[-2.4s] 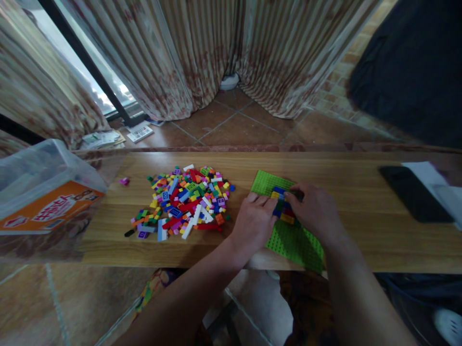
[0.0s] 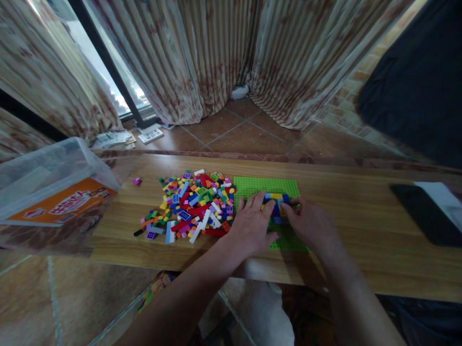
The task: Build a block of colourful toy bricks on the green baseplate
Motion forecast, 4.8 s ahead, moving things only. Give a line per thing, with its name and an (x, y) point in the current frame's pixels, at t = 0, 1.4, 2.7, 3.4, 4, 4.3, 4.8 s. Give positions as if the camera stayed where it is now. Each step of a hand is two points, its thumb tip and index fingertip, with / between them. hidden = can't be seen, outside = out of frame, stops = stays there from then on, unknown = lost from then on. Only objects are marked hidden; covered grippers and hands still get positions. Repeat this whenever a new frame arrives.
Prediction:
long red brick: hidden hidden hidden hidden (216, 193) (237, 192) (256, 185)
left hand: (276, 235)/(275, 204) (268, 224)/(272, 208) (188, 159)/(189, 159) (186, 165)/(188, 162) (202, 179)/(206, 177) (235, 195)/(242, 191) (249, 184)/(252, 184)
right hand: (283, 205)/(290, 206) (300, 199)/(296, 201) (203, 231)/(199, 217) (212, 210)/(212, 207) (220, 198)/(215, 198) (244, 196)/(237, 197) (268, 198)/(261, 195)

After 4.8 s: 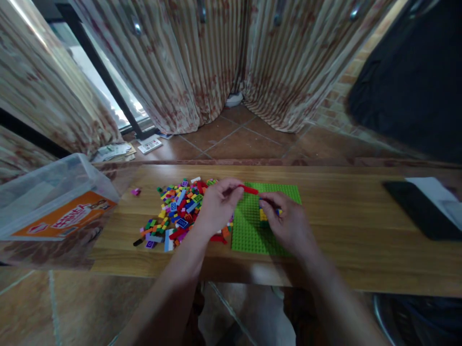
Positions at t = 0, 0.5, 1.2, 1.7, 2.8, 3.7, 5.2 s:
long red brick: (249, 190) (215, 176) (220, 181) (226, 181) (266, 198) (272, 200) (273, 201)
long white brick: (204, 223) (204, 223) (210, 221) (242, 206) (283, 200) stops
left hand: (243, 189)/(245, 190) (211, 176)/(211, 177) (214, 181)/(216, 182) (222, 181)/(223, 183) (258, 199)/(266, 196) (266, 200)/(272, 200) (265, 202)/(274, 197)
right hand: (262, 203)/(256, 200) (217, 232)/(215, 221) (222, 226)/(214, 222) (254, 208)/(246, 206) (290, 204)/(282, 203) (291, 201)/(282, 199) (295, 196)/(285, 193)

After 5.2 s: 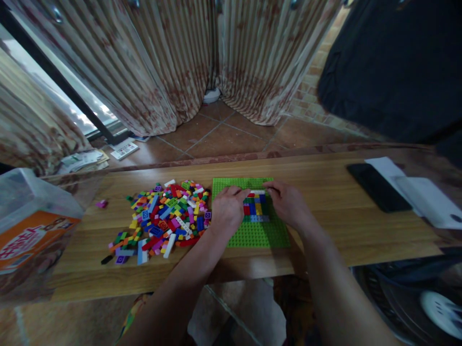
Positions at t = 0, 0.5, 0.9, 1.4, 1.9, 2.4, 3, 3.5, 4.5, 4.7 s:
long red brick: (249, 196) (248, 200) (249, 200) (250, 196) (250, 197) (250, 198) hidden hidden (236, 203) (235, 203)
left hand: (242, 198)/(250, 192) (242, 199)/(250, 192) (243, 199)/(250, 190) (247, 197)/(251, 193) (248, 198)/(251, 195) (246, 199)/(251, 195) (236, 199)/(245, 190) (240, 203)/(248, 194) (232, 200)/(241, 190) (228, 202)/(241, 193)
right hand: (269, 189)/(260, 187) (265, 189)/(260, 192) (264, 189)/(259, 192) (262, 191)/(257, 195) (261, 192)/(256, 196) stops

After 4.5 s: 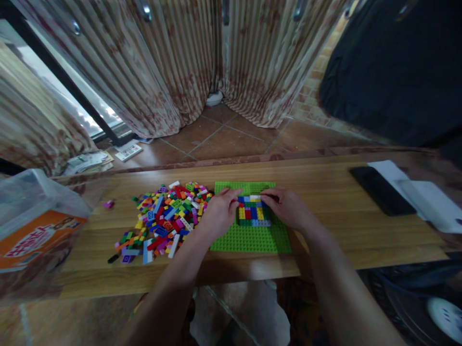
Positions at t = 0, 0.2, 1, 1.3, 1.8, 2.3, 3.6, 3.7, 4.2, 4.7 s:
long red brick: (240, 205) (238, 205) (249, 199) stops
left hand: (235, 202)/(244, 192) (231, 203)/(244, 195) (243, 200)/(249, 192) (241, 201)/(247, 191) (237, 199)/(241, 190) (238, 198)/(243, 196) (243, 201)/(246, 200) stops
right hand: (263, 197)/(259, 201) (262, 197)/(259, 201) (258, 194)/(257, 195) (253, 195)/(255, 195) (252, 195)/(254, 197) (252, 195)/(253, 198) (258, 191)/(258, 202) (259, 190)/(259, 203) (253, 196)/(254, 198) (252, 195)/(254, 198)

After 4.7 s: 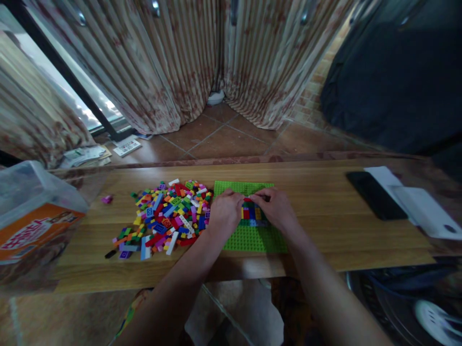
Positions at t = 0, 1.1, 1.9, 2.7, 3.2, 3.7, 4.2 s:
small orange brick: hidden (205, 237) (205, 237) (203, 236) (203, 226) (210, 214) (207, 221)
left hand: (242, 200)/(245, 201) (194, 190)/(204, 189) (188, 185)/(196, 181) (194, 187)/(202, 184) (194, 187)/(202, 185) (191, 188)/(199, 185) (206, 203)/(209, 202)
right hand: (252, 195)/(253, 198) (249, 195)/(247, 198) (211, 217)/(208, 217) (207, 240)/(201, 234) (208, 230)/(203, 224) (217, 215)/(213, 216) (210, 221)/(207, 223)

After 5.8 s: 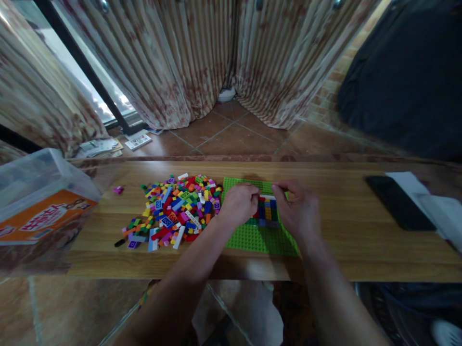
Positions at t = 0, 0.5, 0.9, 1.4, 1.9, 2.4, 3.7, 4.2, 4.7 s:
left hand: (255, 196)/(262, 198) (254, 195)/(260, 184) (253, 195)/(261, 184) (252, 195)/(260, 184) (242, 190)/(247, 181) (213, 195)/(215, 197) (249, 194)/(248, 201) stops
right hand: (276, 187)/(272, 189) (266, 194)/(262, 195) (264, 194)/(259, 197) (263, 195)/(258, 197) (262, 195)/(259, 197) (262, 192)/(259, 194) (261, 192)/(257, 193) (257, 196)/(250, 196) (257, 196)/(250, 197)

